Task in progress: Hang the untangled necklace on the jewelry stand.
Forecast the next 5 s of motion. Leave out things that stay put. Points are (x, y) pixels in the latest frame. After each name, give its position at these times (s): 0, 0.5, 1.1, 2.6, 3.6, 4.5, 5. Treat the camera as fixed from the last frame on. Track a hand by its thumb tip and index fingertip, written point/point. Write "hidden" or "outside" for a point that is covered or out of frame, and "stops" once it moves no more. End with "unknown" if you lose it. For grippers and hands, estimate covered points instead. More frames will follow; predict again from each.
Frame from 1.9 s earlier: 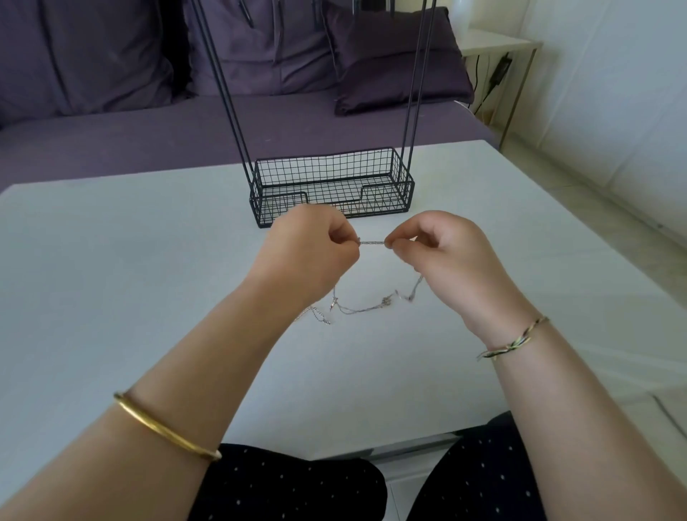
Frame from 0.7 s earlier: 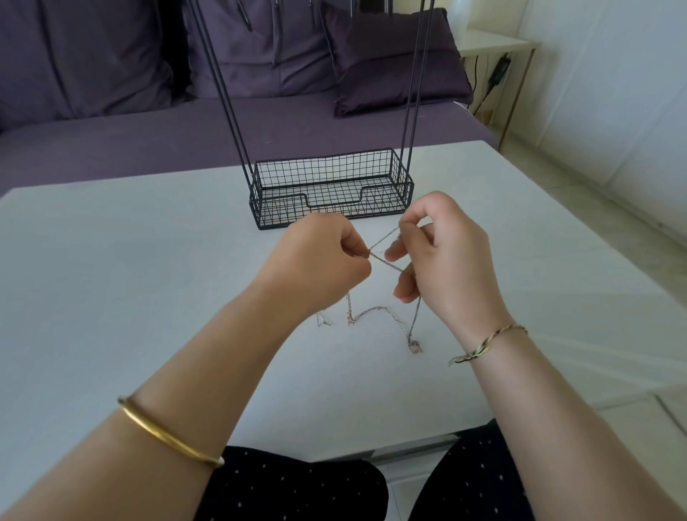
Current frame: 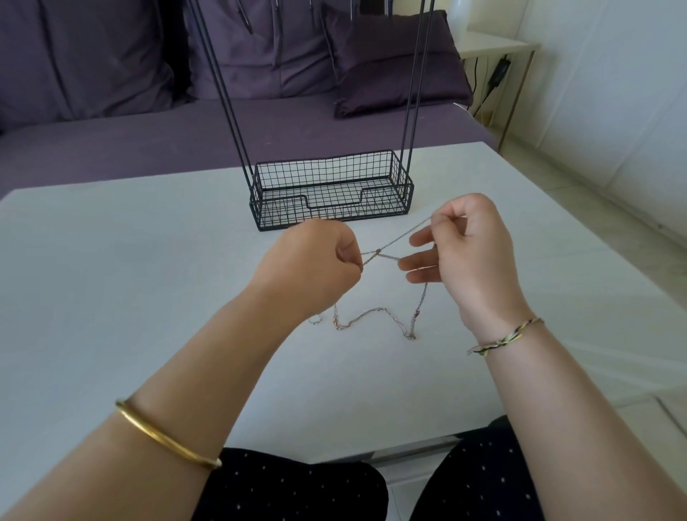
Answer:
thin chain necklace with oval pendant: (395, 252) (433, 243) (417, 253) (397, 270) (389, 274) (381, 253) (379, 251)
tangled bunch of necklaces: (357, 317) (348, 316) (339, 320) stops
left hand: (345, 264)/(363, 266) (307, 286)/(318, 291) (397, 305)/(400, 278) (409, 248)/(398, 240) (392, 245)/(392, 246) (376, 239)/(378, 243) (388, 251)/(370, 246)
right hand: (445, 217)/(437, 218) (482, 196)/(477, 193) (449, 166)/(459, 172) (393, 245)/(392, 245) (416, 212)/(399, 239) (390, 227)/(385, 239) (401, 213)/(395, 223)

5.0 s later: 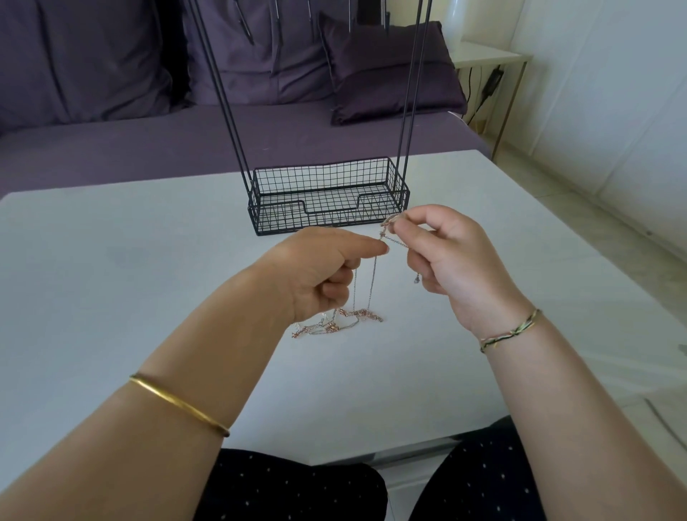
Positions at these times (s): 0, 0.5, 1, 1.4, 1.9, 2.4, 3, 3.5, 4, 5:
thin chain necklace with oval pendant: (377, 256) (384, 243) (381, 230) (412, 254) (406, 242) (403, 256) (388, 257) (390, 247) (398, 247) (389, 267)
left hand: (385, 256)/(367, 251) (392, 260)/(401, 264) (367, 202)/(375, 210) (426, 262)/(444, 295) (387, 263)/(397, 271) (396, 220)/(412, 221) (397, 217)/(403, 222) (386, 212)/(394, 219) (396, 213)/(398, 220) (367, 234)/(368, 238)
right hand: (398, 218)/(392, 228) (397, 216)/(392, 222) (408, 213)/(406, 222) (426, 202)/(420, 207) (430, 206)/(424, 210) (430, 207)/(421, 212) (410, 204)/(401, 205) (409, 203)/(402, 204) (406, 204)/(400, 198) (429, 209)/(419, 207)

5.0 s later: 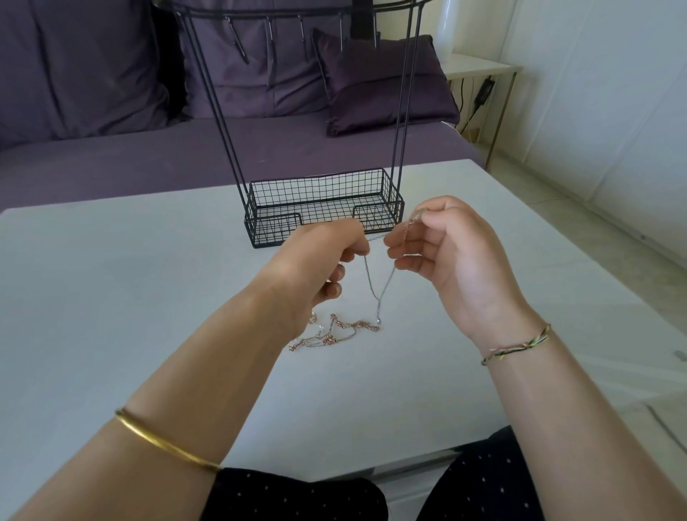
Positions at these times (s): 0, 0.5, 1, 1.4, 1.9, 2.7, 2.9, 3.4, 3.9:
thin chain necklace with oval pendant: (384, 279) (374, 279) (394, 293) (390, 277) (386, 302) (365, 297) (338, 288) (331, 275) (353, 287)
left hand: (362, 247)/(362, 252) (330, 245)/(334, 248) (350, 288)/(339, 308) (335, 272)/(338, 282) (339, 274)/(341, 280) (343, 254)/(358, 250) (340, 242)/(356, 233) (337, 227)/(344, 219) (352, 248)/(357, 252)
right hand: (422, 222)/(412, 221) (415, 241)/(410, 244) (435, 259)/(432, 266) (436, 251)/(429, 261) (432, 288)/(426, 297) (407, 259)/(395, 261) (371, 270)/(362, 266) (326, 281)/(328, 276) (382, 235)/(386, 237)

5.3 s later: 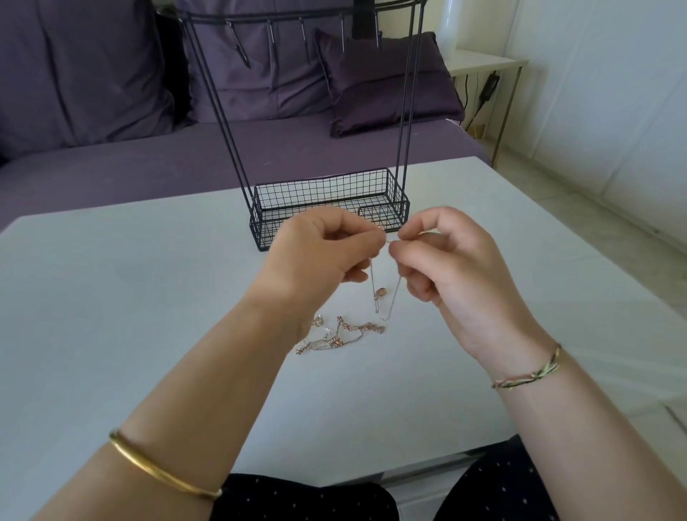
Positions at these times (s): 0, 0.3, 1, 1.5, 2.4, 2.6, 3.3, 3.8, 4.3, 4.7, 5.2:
thin chain necklace with oval pendant: (381, 281) (381, 279) (379, 276) (373, 278) (363, 278) (365, 281) (385, 276) (386, 283) (379, 276) (377, 258) (376, 255)
left hand: (381, 239)/(384, 240) (382, 237)/(387, 244) (375, 236)/(383, 244) (368, 246)/(370, 246) (355, 248)/(352, 251) (356, 245)/(352, 247) (369, 243)/(373, 247) (369, 251)/(369, 254) (347, 253)/(376, 229) (366, 261)/(389, 211) (384, 281)/(395, 204)
right hand: (393, 249)/(397, 241) (385, 235)/(381, 227) (391, 228)/(383, 235) (386, 233)/(382, 233) (379, 237)/(373, 239) (376, 235)/(372, 239) (387, 247)/(382, 256) (384, 256)/(383, 266) (383, 246)/(379, 252) (384, 241)/(377, 248) (386, 237)/(379, 246)

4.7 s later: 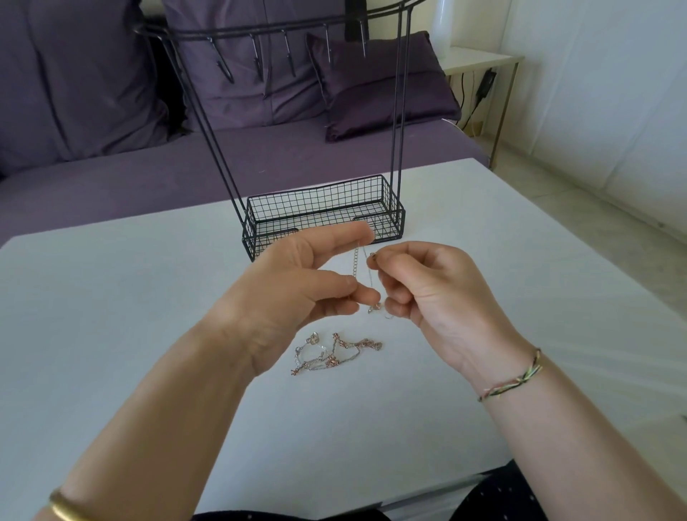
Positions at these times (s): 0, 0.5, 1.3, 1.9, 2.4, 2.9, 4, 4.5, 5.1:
thin chain necklace with oval pendant: (368, 279) (367, 277) (368, 280) (349, 259) (303, 152) (274, 135) (236, 150) (253, 155) (253, 155)
left hand: (357, 283)/(380, 230) (375, 308)/(386, 222) (367, 309)/(393, 226) (320, 235)/(344, 221) (281, 95)/(277, 99) (233, 79)/(227, 79) (204, 87)/(213, 81) (228, 115)/(236, 106) (316, 341)/(314, 330)
right hand: (376, 260)/(368, 270) (378, 256)/(370, 267) (376, 262)/(371, 276) (360, 211)/(360, 216) (281, 69)/(287, 82) (263, 63)/(264, 78) (259, 84)/(265, 92) (263, 111)/(261, 116) (367, 334)/(361, 332)

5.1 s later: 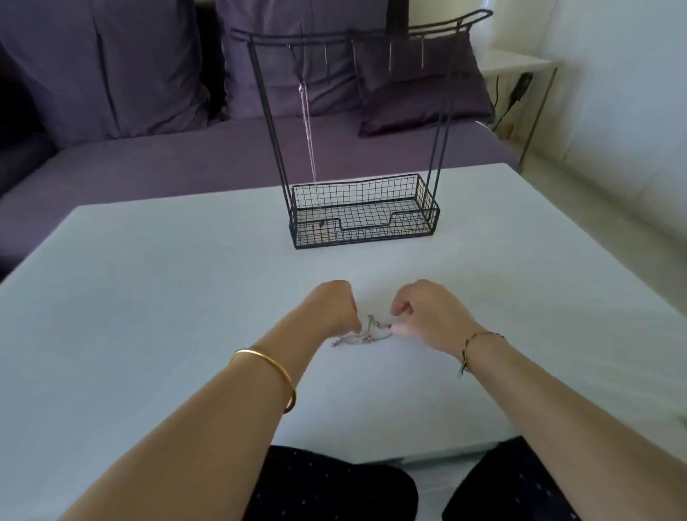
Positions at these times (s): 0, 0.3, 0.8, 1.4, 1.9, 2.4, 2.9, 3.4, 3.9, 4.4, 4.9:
tangled bunch of necklaces: (367, 332) (369, 333) (377, 283) (381, 332) (387, 329) (386, 330) (392, 316) (382, 319) (361, 316) (387, 318) (401, 272)
left hand: (356, 322)/(352, 313) (343, 316)/(341, 317) (315, 261)/(327, 262) (296, 251)/(297, 241) (314, 284)/(313, 278) (353, 322)/(352, 324) (329, 270)/(330, 272) (284, 241)/(280, 239) (246, 254)/(254, 256) (377, 322)/(373, 319) (361, 275)/(357, 281)
right hand: (401, 320)/(395, 319) (411, 321)/(423, 328) (450, 270)/(445, 272) (439, 276)/(437, 273) (463, 281)/(442, 274) (438, 328)/(432, 325) (439, 325)/(447, 323) (441, 325)/(448, 322) (444, 324)/(452, 323) (426, 281)/(448, 285) (453, 254)/(452, 263)

